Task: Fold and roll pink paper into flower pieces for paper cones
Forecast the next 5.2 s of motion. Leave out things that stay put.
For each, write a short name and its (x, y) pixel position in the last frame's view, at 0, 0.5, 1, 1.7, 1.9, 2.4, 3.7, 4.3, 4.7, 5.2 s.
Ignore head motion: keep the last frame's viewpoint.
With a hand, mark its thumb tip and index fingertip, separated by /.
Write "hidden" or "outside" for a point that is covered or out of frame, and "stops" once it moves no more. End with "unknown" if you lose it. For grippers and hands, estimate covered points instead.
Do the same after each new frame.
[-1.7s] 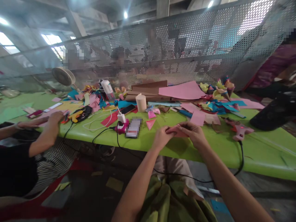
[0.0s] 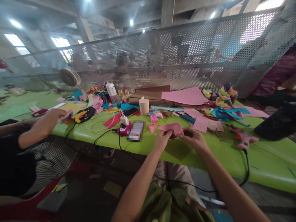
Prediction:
pink folded paper: (174, 129) (179, 135) (180, 132) (181, 133) (182, 132) (179, 135) (179, 138) (181, 136) (180, 128) (179, 119)
left hand: (174, 130)/(175, 133) (176, 134)/(177, 138) (178, 133)/(177, 134) (181, 136)/(178, 137) (180, 135)/(179, 138) (174, 133)/(174, 138) (176, 133)/(177, 136) (179, 131)/(180, 134) (176, 124)/(178, 127) (173, 120)/(176, 120)
right hand: (179, 135)/(180, 133) (186, 129)/(186, 133) (186, 129)/(187, 132) (180, 132)/(181, 132) (180, 132)/(181, 131) (182, 131)/(183, 128) (181, 130)/(184, 132) (182, 127)/(183, 130) (181, 119)/(182, 118) (178, 107)/(179, 111)

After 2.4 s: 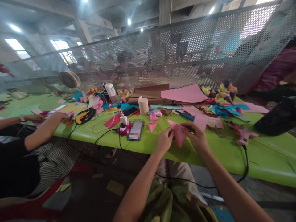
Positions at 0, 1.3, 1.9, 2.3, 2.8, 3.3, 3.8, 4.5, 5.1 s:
pink folded paper: (179, 133) (179, 136) (181, 133) (179, 126) (178, 117) (168, 111) (162, 109) (162, 110) (163, 107)
left hand: (174, 131)/(174, 136) (176, 131)/(176, 135) (178, 129)/(179, 132) (176, 122)/(178, 125) (172, 118)/(175, 118) (163, 113)/(166, 114) (159, 109)/(160, 112) (161, 108)/(160, 110) unknown
right hand: (181, 129)/(182, 126) (180, 128)/(183, 130) (181, 125)/(182, 128) (179, 117)/(181, 116) (177, 105)/(178, 110) (169, 100)/(169, 104) (166, 107)/(170, 113) (165, 108)/(168, 114) (166, 107)/(168, 114)

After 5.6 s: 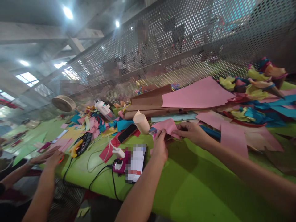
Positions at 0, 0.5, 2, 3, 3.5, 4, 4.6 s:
pink folded paper: (167, 128) (166, 130) (171, 125) (173, 123) (171, 126) (171, 134) (177, 139)
left hand: (166, 129)/(165, 132) (164, 129)/(165, 130) (177, 133)/(172, 131) (181, 136)/(179, 133) (166, 127)/(169, 127) (169, 130)/(169, 133) (175, 135)/(175, 139)
right hand: (172, 132)/(180, 136) (170, 140)/(172, 145) (175, 127)/(180, 132) (177, 124)/(184, 129) (175, 127)/(182, 131) (174, 131)/(178, 134) (174, 131)/(178, 133)

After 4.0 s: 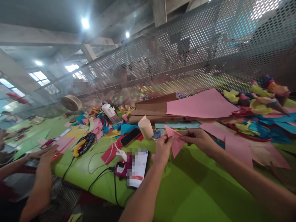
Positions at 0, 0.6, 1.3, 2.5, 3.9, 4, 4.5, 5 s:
pink folded paper: (176, 141) (181, 147) (187, 155) (176, 139) (177, 137) (177, 137) (175, 136) (178, 143)
left hand: (174, 136)/(173, 140) (179, 142)/(179, 146) (186, 151)/(185, 155) (175, 138)/(174, 137) (181, 139)/(178, 138) (181, 139)/(178, 138) (178, 137)/(175, 137) (179, 139)/(176, 136)
right hand: (179, 138)/(183, 141) (180, 138)/(183, 140) (185, 127)/(189, 133) (180, 138)/(181, 137) (182, 134)/(185, 136) (183, 134)/(185, 136) (183, 131)/(183, 137) (182, 133)/(185, 138)

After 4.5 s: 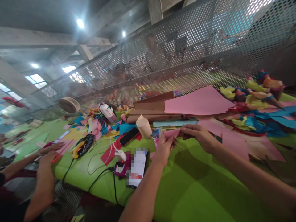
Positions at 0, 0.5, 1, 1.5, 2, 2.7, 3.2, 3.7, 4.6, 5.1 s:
pink folded paper: (173, 134) (176, 141) (175, 144) (177, 145) (178, 145) (177, 145) (177, 146) (175, 138) stops
left hand: (176, 135)/(173, 135) (177, 137)/(174, 134) (179, 137)/(180, 143) (179, 138)/(183, 144) (179, 138)/(184, 144) (182, 141)/(182, 145) (184, 141)/(185, 146) (181, 139)/(181, 141) (181, 139)/(181, 145) (177, 141)/(176, 147)
right hand: (180, 129)/(180, 135) (179, 131)/(182, 136) (178, 135)/(177, 137) (178, 136)/(178, 137) (178, 135)/(178, 136) (179, 135)/(178, 135) (177, 134)/(180, 139) (179, 129)/(183, 134) (179, 130)/(182, 132) (182, 135)/(179, 132)

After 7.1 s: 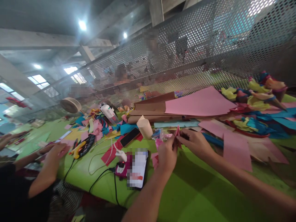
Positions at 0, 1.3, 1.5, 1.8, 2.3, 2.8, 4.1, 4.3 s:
pink folded paper: (177, 136) (182, 138) (182, 138) (182, 138) (177, 134) (180, 136) (186, 127) (188, 126)
left hand: (176, 142)/(178, 135) (178, 139)/(181, 143) (177, 138)/(181, 142) (176, 138)/(180, 143) (172, 137)/(175, 142) (174, 139)/(178, 143) (158, 141)/(159, 140) (158, 155)/(160, 154)
right hand: (178, 137)/(183, 142) (180, 130)/(183, 134) (180, 129)/(180, 132) (180, 130)/(179, 134) (175, 137)/(180, 140) (177, 133)/(181, 139) (188, 124)/(190, 128) (188, 123)/(190, 128)

